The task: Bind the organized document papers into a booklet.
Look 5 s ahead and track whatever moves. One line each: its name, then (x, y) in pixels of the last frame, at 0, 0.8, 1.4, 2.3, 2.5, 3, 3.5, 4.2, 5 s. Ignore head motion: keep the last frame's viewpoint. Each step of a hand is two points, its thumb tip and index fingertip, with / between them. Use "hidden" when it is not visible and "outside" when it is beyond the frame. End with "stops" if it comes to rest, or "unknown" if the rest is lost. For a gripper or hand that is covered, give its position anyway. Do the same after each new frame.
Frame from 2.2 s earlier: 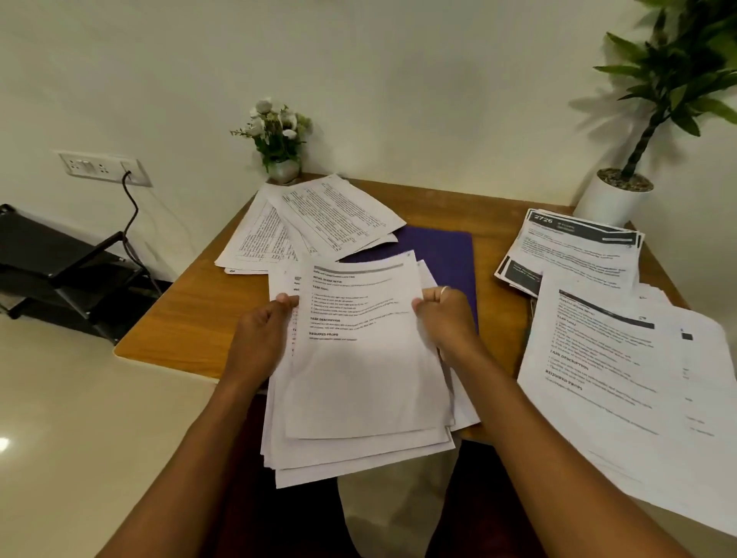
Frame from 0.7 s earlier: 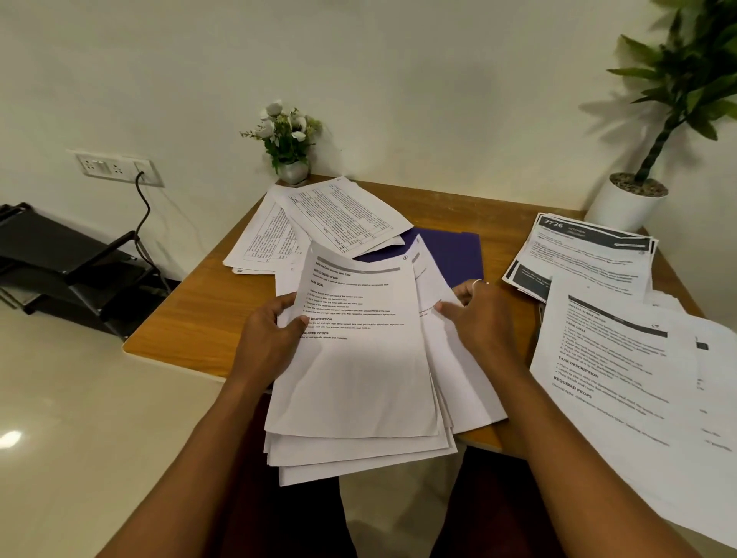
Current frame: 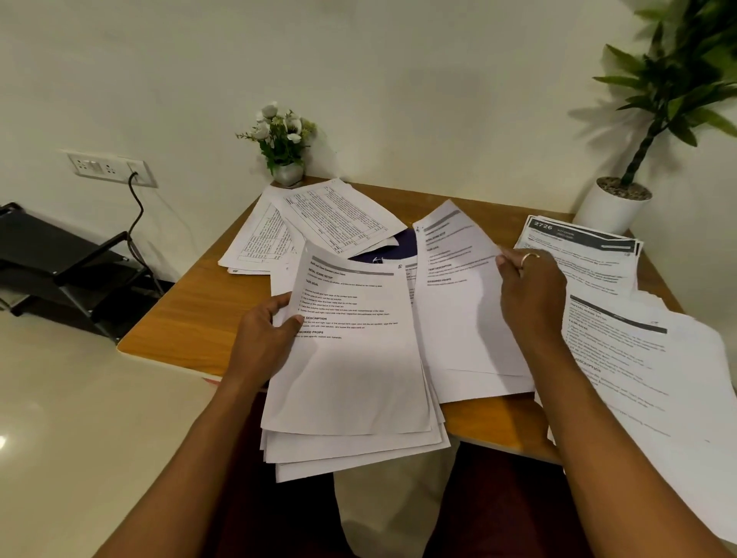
stack of printed sheets with grey header bars: (351, 357) (348, 400) (348, 368) (350, 366) (323, 385) (347, 358) (378, 192) (308, 305) (239, 338)
printed sheet with grey header and short text: (470, 293) (379, 256) (350, 343) (353, 343) (318, 351) hidden hidden hidden hidden
printed title sheet with grey header: (472, 385) (472, 385) (472, 385) (480, 223) (407, 272) (348, 342) (375, 189) (308, 304) (238, 337)
left hand: (302, 315)/(296, 293) (309, 309)/(294, 289) (303, 321)/(283, 280) (304, 317)/(279, 267) (304, 318)/(284, 278) (315, 308)/(307, 301) (319, 191)/(319, 176) (288, 297)/(275, 279) (245, 303)/(257, 289)
right hand: (505, 256)/(509, 254) (448, 215)/(448, 234) (391, 309)/(411, 286) (533, 196)/(530, 196) (457, 242)/(454, 239) (390, 316)/(407, 300) (421, 204)/(431, 184) (342, 317)/(336, 297) (301, 359)/(309, 322)

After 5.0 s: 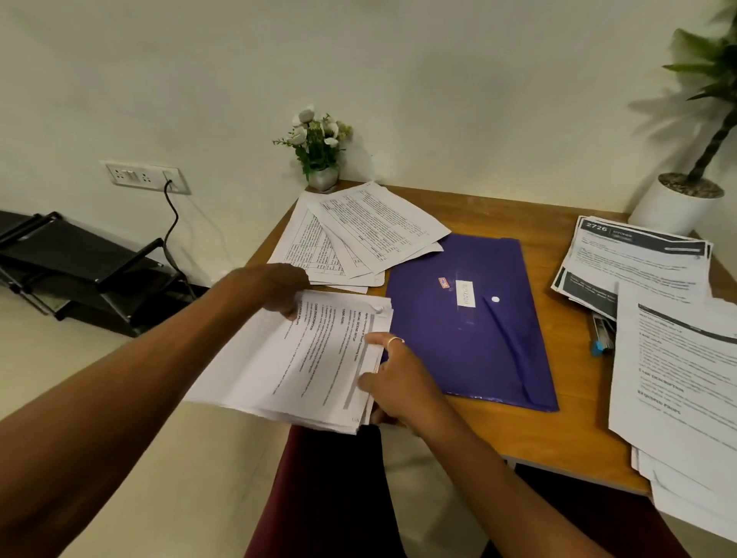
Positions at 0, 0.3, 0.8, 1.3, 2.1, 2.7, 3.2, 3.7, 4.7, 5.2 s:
stack of sheets printed with tables: (355, 235) (355, 235) (355, 235) (356, 230) (366, 231) (331, 149) (471, 209) (512, 220) (494, 344) (496, 344)
left hand: (292, 315)/(302, 300) (318, 314)/(325, 273) (315, 293)/(310, 270) (329, 232)/(297, 235) (340, 222)/(323, 220) (309, 144)/(300, 132) (421, 233)/(415, 215) (461, 236)/(448, 217) (450, 311)/(439, 302) (447, 316)/(440, 307)
right hand: (357, 376)/(363, 337) (357, 377)/(357, 352) (369, 316)/(367, 319) (360, 269)/(382, 239) (361, 269)/(368, 248) (397, 211)/(418, 186) (524, 254)/(526, 235) (564, 258)/(568, 248) (549, 312)/(567, 290) (548, 319)/(562, 300)

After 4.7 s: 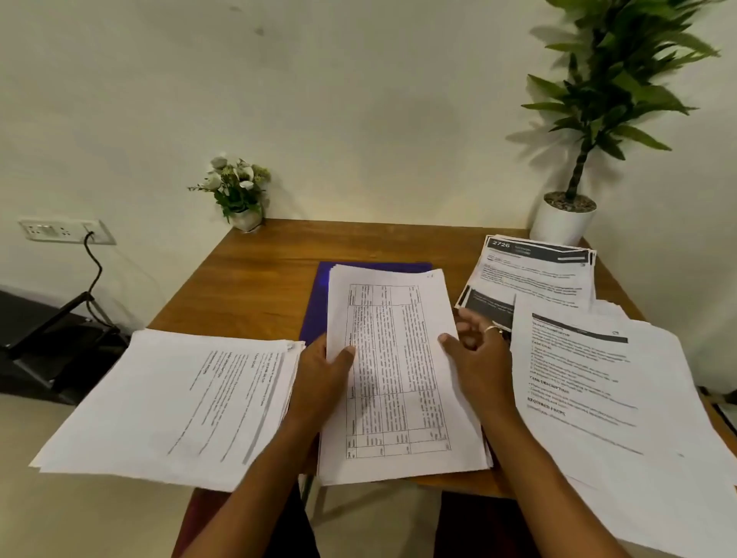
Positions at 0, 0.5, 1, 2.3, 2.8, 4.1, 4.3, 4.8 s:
left hand: (353, 342)/(347, 333) (352, 347)/(348, 339) (363, 341)/(332, 312) (358, 350)/(350, 343) (357, 349)/(350, 345) (356, 348)/(349, 343) (356, 347)/(350, 345) (348, 338)/(350, 350)
right hand: (443, 332)/(458, 309) (444, 339)/(455, 319) (420, 359)/(415, 354) (435, 325)/(446, 301) (441, 333)/(451, 310) (444, 334)/(453, 310) (445, 323)/(453, 295) (405, 403)/(403, 315)

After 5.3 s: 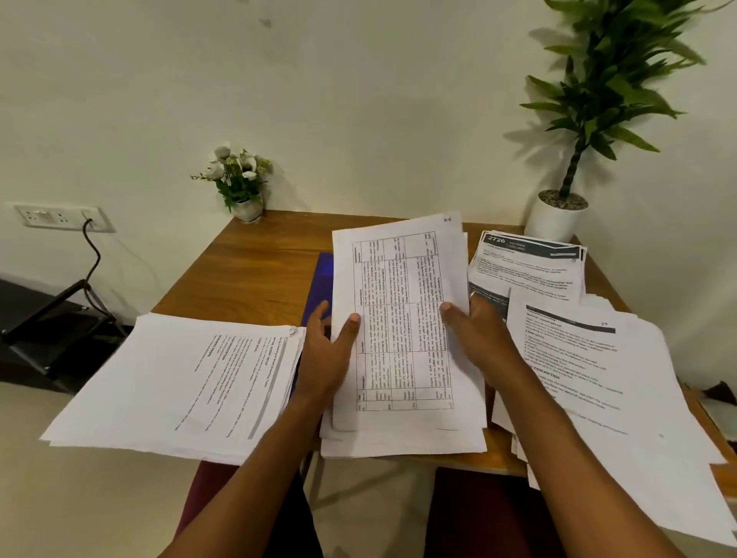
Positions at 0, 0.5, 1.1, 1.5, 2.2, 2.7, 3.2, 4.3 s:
stack of sheets printed with tables: (403, 328) (365, 351) (340, 359) (343, 359) (344, 354) (343, 356) (346, 358) (336, 358)
single sheet printed with a table: hidden hidden (411, 349) (411, 349) (417, 343) (416, 343) (419, 352) (403, 246)
left hand: (355, 316)/(335, 301) (332, 314)/(336, 301) (299, 331)/(287, 306) (299, 332)/(282, 302) (300, 332)/(285, 302) stops
right hand: (443, 300)/(437, 294) (408, 345)/(402, 307) (418, 330)/(433, 312) (422, 332)/(440, 314) (431, 327)/(446, 311) (439, 324)/(437, 327) (421, 320)/(431, 324) (458, 197)/(455, 187)

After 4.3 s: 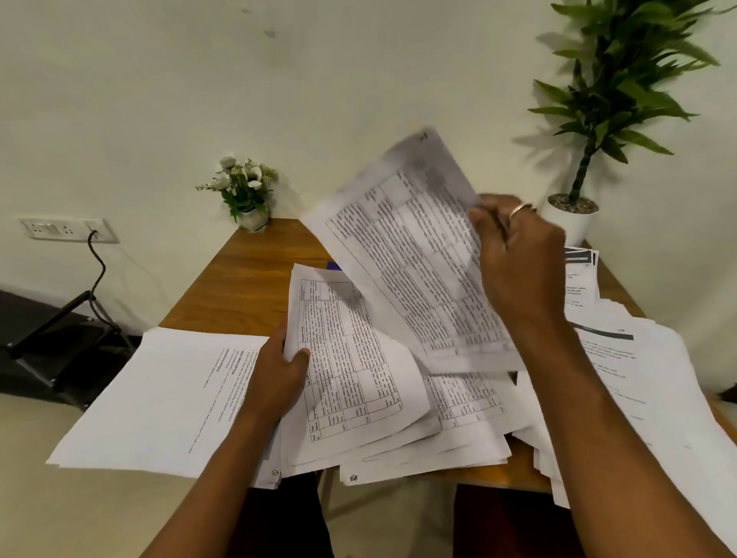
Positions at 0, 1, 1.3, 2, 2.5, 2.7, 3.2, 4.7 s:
stack of sheets printed with tables: (348, 370) (359, 377) (362, 376) (362, 375) (361, 373) (356, 373) (360, 371) (362, 369)
single sheet printed with a table: (420, 259) (361, 368) (362, 367) (360, 364) (360, 364) (353, 364) (360, 363) hidden
single sheet printed with a table: (466, 397) (466, 397) (442, 349) (451, 330) (463, 246) (447, 220) (423, 262) (359, 364)
right hand: (476, 208)/(472, 197) (414, 308)/(431, 291) (455, 317)/(467, 298) (465, 289)/(466, 279) (525, 200)/(520, 203) (521, 178)/(518, 179) (458, 223)/(452, 225) (424, 327)/(438, 307)

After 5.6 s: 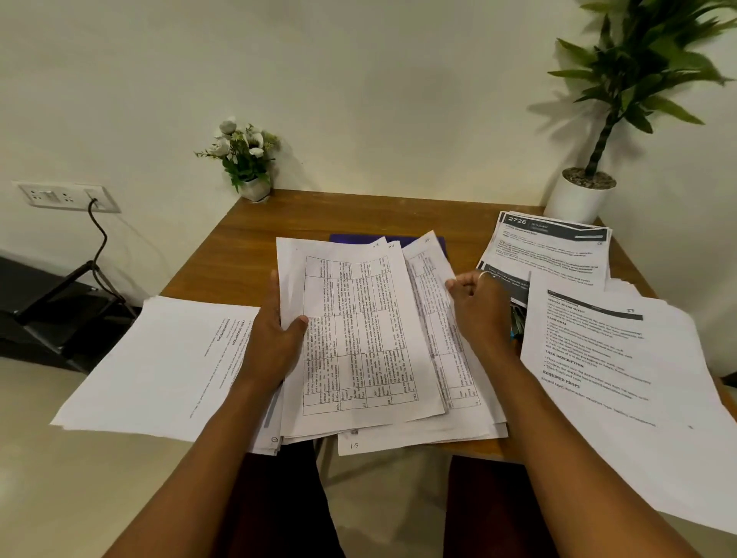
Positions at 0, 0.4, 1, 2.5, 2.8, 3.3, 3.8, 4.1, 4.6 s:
stack of sheets printed with tables: (359, 339) (357, 338) (346, 368) (370, 357) (372, 358) (371, 348) (372, 348) (369, 349) (363, 347)
single sheet printed with a table: (357, 334) (355, 330) (310, 345) hidden hidden hidden hidden hidden hidden
single sheet printed with a table: (447, 331) (467, 259) (381, 293) (366, 359) (366, 360) (368, 364) (370, 367) (368, 365) (361, 351)
single sheet printed with a table: hidden hidden hidden (465, 308) (466, 276) (498, 143) (432, 190) (390, 227) (352, 245)
left hand: (313, 310)/(286, 274) (302, 312)/(307, 284) (302, 313)/(310, 304) (307, 311)/(316, 304) (307, 311)/(316, 304) (303, 318)/(314, 313) (305, 322)/(311, 316) (305, 321)/(309, 311) (292, 308)/(300, 304)
right hand: (451, 279)/(452, 285) (530, 226)/(540, 209) (432, 245)/(432, 229) (468, 285)/(462, 290) (509, 231)/(502, 236) (598, 99)/(600, 102) (503, 166)/(502, 164) (442, 198)/(439, 198) (398, 269)/(391, 274)

